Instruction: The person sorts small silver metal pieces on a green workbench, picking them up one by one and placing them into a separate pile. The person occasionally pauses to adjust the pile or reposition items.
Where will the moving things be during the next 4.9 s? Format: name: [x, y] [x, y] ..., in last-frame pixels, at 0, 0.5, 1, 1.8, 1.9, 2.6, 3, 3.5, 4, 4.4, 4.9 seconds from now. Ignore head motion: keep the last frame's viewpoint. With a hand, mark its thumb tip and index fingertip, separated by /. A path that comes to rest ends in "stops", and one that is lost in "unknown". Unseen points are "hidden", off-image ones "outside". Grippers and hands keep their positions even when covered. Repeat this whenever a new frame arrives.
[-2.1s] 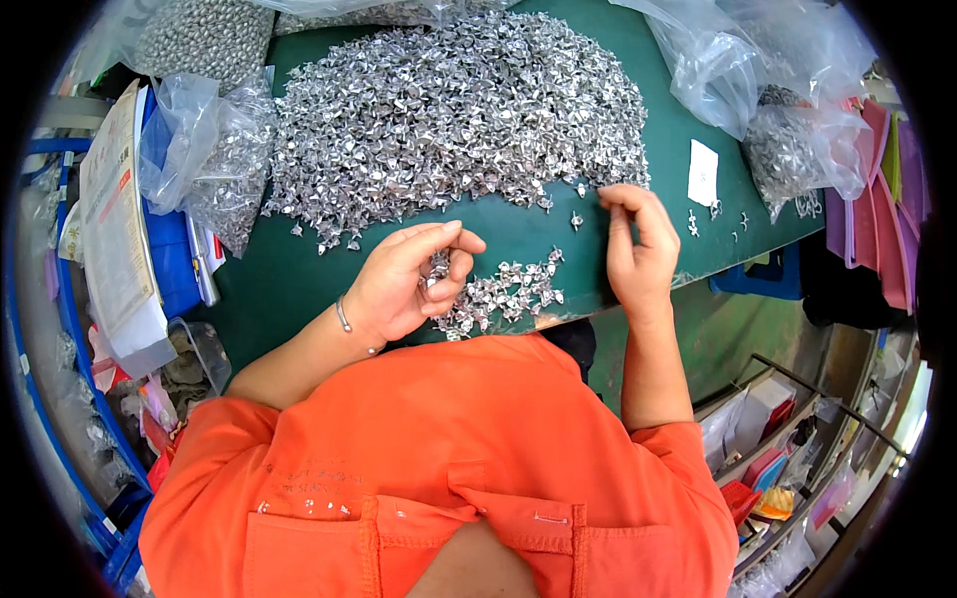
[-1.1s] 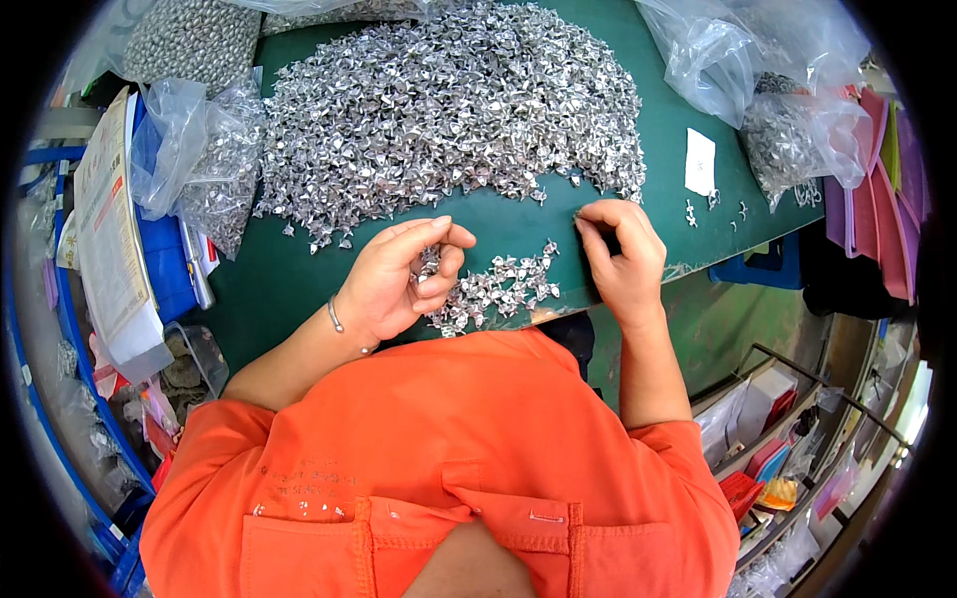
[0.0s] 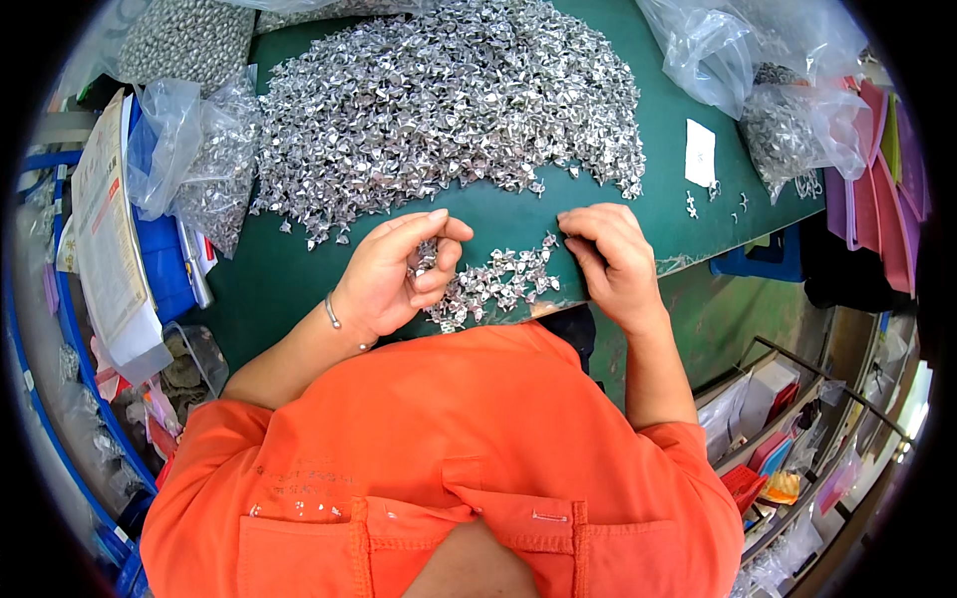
small silver metal piece: hidden hidden hidden hidden hidden hidden [559, 195] [569, 202] [572, 220] [573, 223] hidden
right hand: [573, 238]/[567, 225] [561, 195]/[565, 187] [555, 202]/[547, 192] [587, 209]/[589, 206] [621, 199]/[619, 192] [544, 215]/[526, 198] [592, 207]/[568, 193] [577, 207]/[584, 196] [585, 226]/[582, 221] [574, 225]/[583, 217] [568, 201]/[571, 200]

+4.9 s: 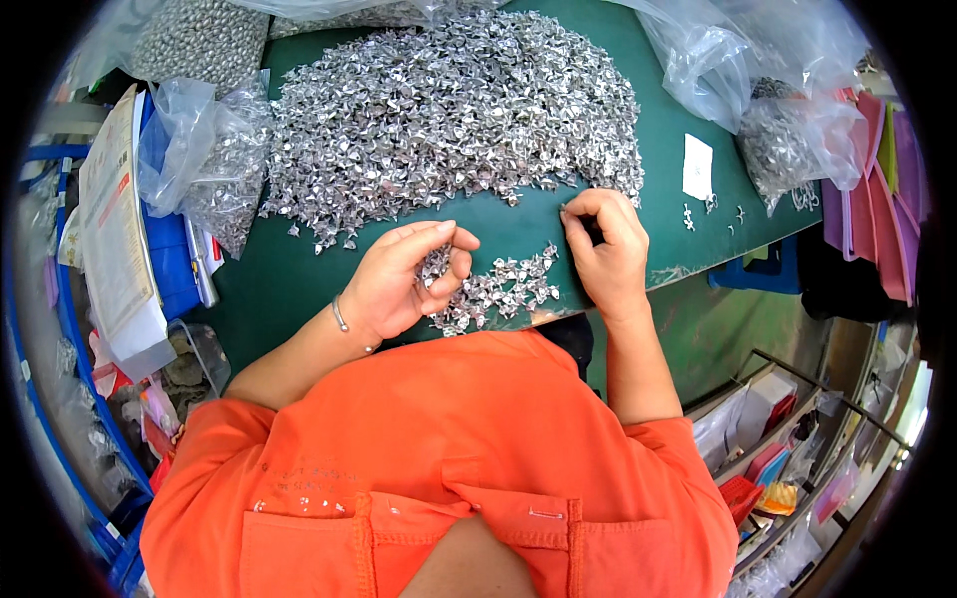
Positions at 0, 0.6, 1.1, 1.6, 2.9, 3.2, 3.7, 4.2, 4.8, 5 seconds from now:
small silver metal piece: [564, 209] [545, 258] hidden hidden hidden hidden hidden hidden hidden hidden
small silver metal piece: hidden hidden [567, 201] [561, 226] [562, 262] [562, 262] hidden hidden hidden hidden
small silver metal piece: hidden hidden hidden hidden hidden hidden hidden [561, 195] [560, 220] hidden
right hand: [568, 213]/[572, 211] [559, 257]/[560, 245] [592, 209]/[591, 203] [577, 229]/[575, 220] [609, 219]/[609, 215] [572, 222]/[577, 211] [530, 215]/[527, 205] [582, 201]/[578, 194] [562, 231]/[563, 221] [548, 248]/[547, 235]

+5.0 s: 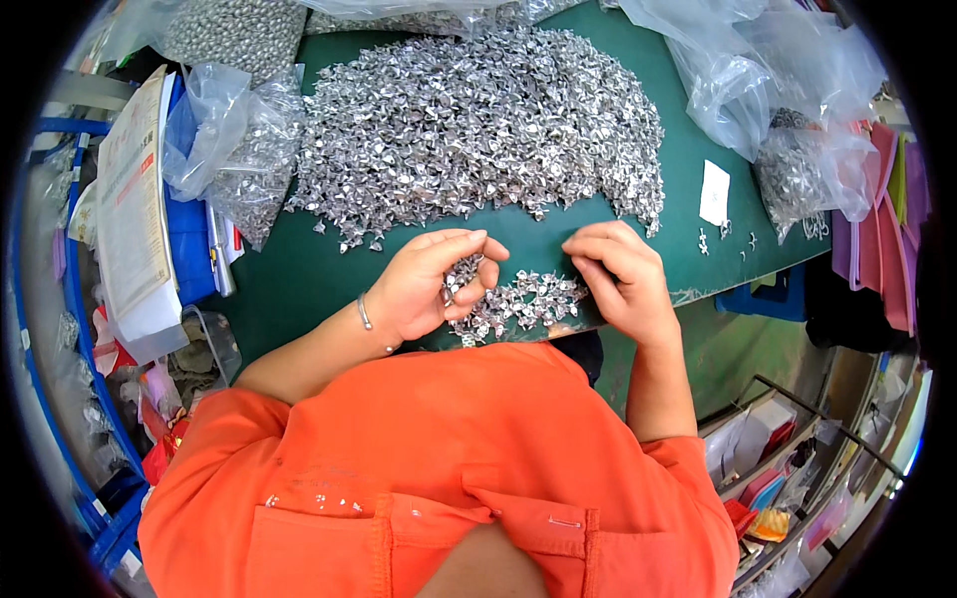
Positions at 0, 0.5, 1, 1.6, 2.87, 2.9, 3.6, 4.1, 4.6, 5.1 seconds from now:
handful of silver metal pieces: [461, 275] [123, 154] hidden hidden hidden hidden hidden hidden hidden hidden
small silver metal piece: hidden hidden [570, 229] [593, 249] hidden hidden hidden hidden hidden hidden
left hand: [471, 229]/[492, 256] [100, 120]/[120, 131] [132, 106]/[140, 90] [556, 246]/[575, 234] [519, 201]/[536, 193] [517, 203]/[533, 195] [551, 251]/[564, 237] [556, 256]/[569, 243] [543, 276]/[562, 269] [545, 266]/[561, 255]
right hand: [567, 264]/[568, 250] [585, 224]/[586, 218] [586, 234]/[590, 228] [609, 249]/[611, 247] [568, 241]/[572, 235] [567, 240]/[570, 235] [600, 260]/[607, 249] [586, 274]/[591, 269] [662, 239]/[660, 226] [596, 257]/[605, 245]

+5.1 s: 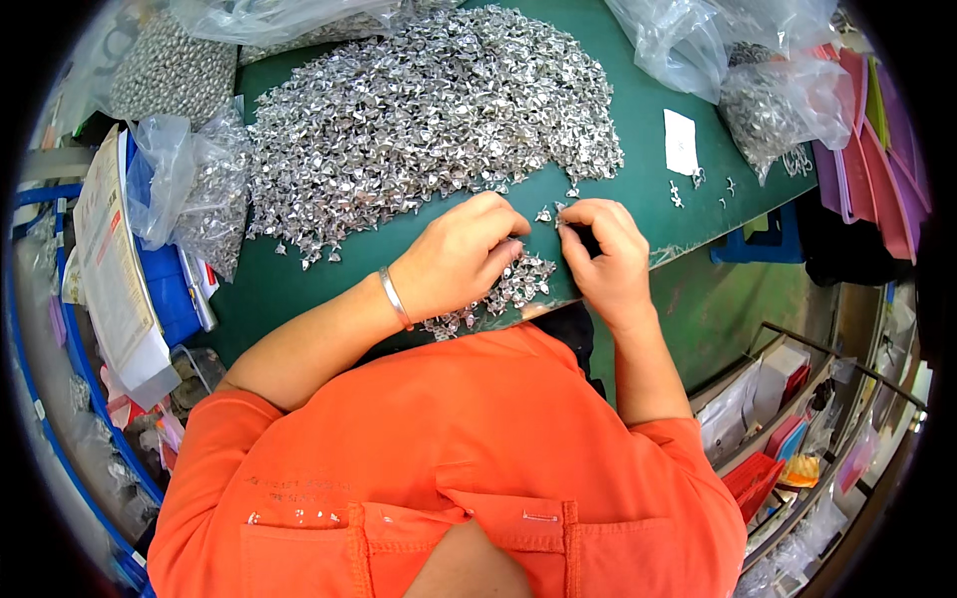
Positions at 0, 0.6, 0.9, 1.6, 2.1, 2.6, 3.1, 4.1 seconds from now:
small silver metal piece: [559, 215] [563, 233] [556, 237] hidden hidden hidden hidden hidden
small silver metal piece: hidden [558, 209] [558, 209] [572, 212] [571, 228] [551, 241] hidden hidden
left hand: [510, 247]/[524, 233] [540, 227]/[543, 213] [537, 233]/[542, 226] [519, 248]/[526, 230] [521, 247]/[525, 229] [520, 247]/[526, 228] [520, 245]/[523, 227] [448, 273]/[429, 265]
right hand: [565, 228]/[570, 215] [586, 235]/[585, 230] [566, 245]/[571, 236] [575, 225]/[584, 215] [590, 234]/[587, 231] [565, 238]/[569, 233] [597, 215]/[594, 210] [445, 288]/[434, 245]

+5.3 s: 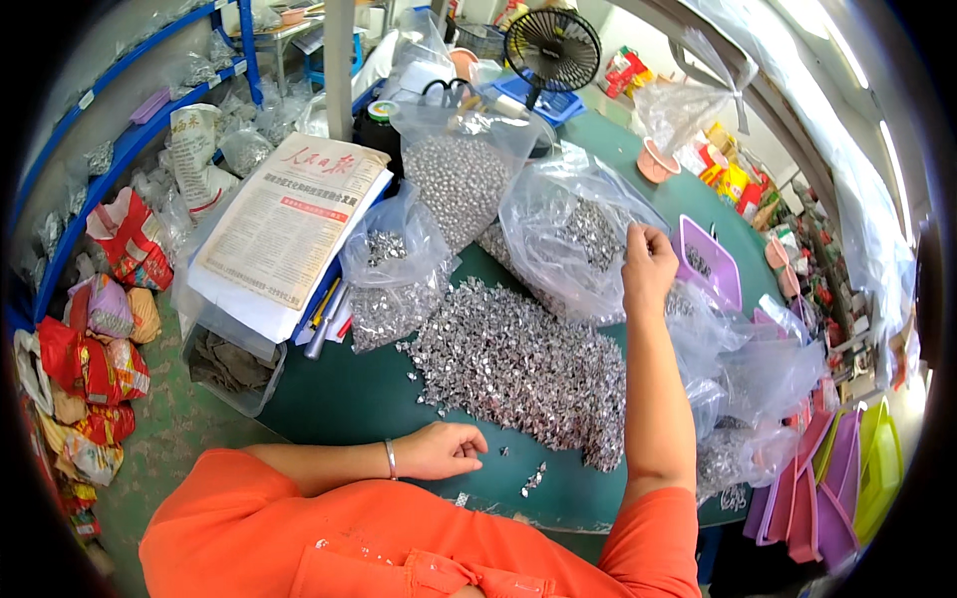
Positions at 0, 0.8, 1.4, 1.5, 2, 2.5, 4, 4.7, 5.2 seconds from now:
left hand: [478, 466]/[480, 452] [463, 424]/[476, 403] [501, 462]/[505, 456] [506, 463]/[511, 456] [511, 458]/[518, 449] [508, 463]/[521, 456] [473, 439]/[485, 419] [485, 456]/[495, 446] [483, 470]/[489, 465]
right hand: [627, 232]/[623, 237] [517, 496]/[532, 464] [538, 481]/[544, 470] [531, 477]/[535, 467] [583, 435]/[582, 429] [631, 273]/[632, 262] [509, 458]/[505, 437] [522, 478]/[526, 473] [542, 483]/[547, 476]

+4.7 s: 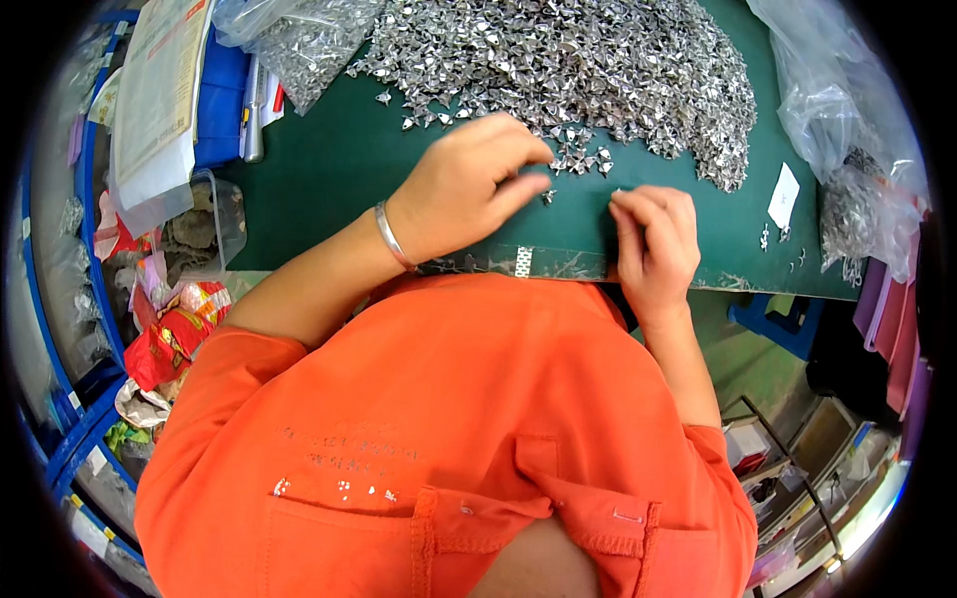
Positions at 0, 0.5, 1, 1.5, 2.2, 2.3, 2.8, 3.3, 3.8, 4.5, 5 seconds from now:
small silver metal piece: hidden hidden [547, 190] [543, 219] [542, 219] [542, 219] [542, 219] [542, 219] hidden hidden hidden
small silver metal piece: hidden [618, 199] [606, 207] [592, 216] [620, 196] [620, 196] [628, 194] [627, 188] [567, 207] hidden hidden
left hand: [539, 181]/[549, 161] [544, 204]/[550, 195] [535, 195]/[543, 177] [535, 225]/[546, 205] [550, 207]/[555, 201] [538, 192]/[545, 185] [530, 193]/[540, 185] [531, 192]/[539, 185] [534, 226]/[538, 215] [545, 187]/[554, 161] [551, 217]/[554, 206]
right hand: [608, 207]/[612, 198] [640, 211]/[644, 199] [611, 218]/[608, 211] [600, 226]/[608, 205] [636, 205]/[640, 199] [656, 202]/[660, 194] [628, 201]/[640, 185] [630, 199]/[638, 190] [573, 219]/[578, 209] [628, 180]/[633, 168] [619, 209]/[619, 201]

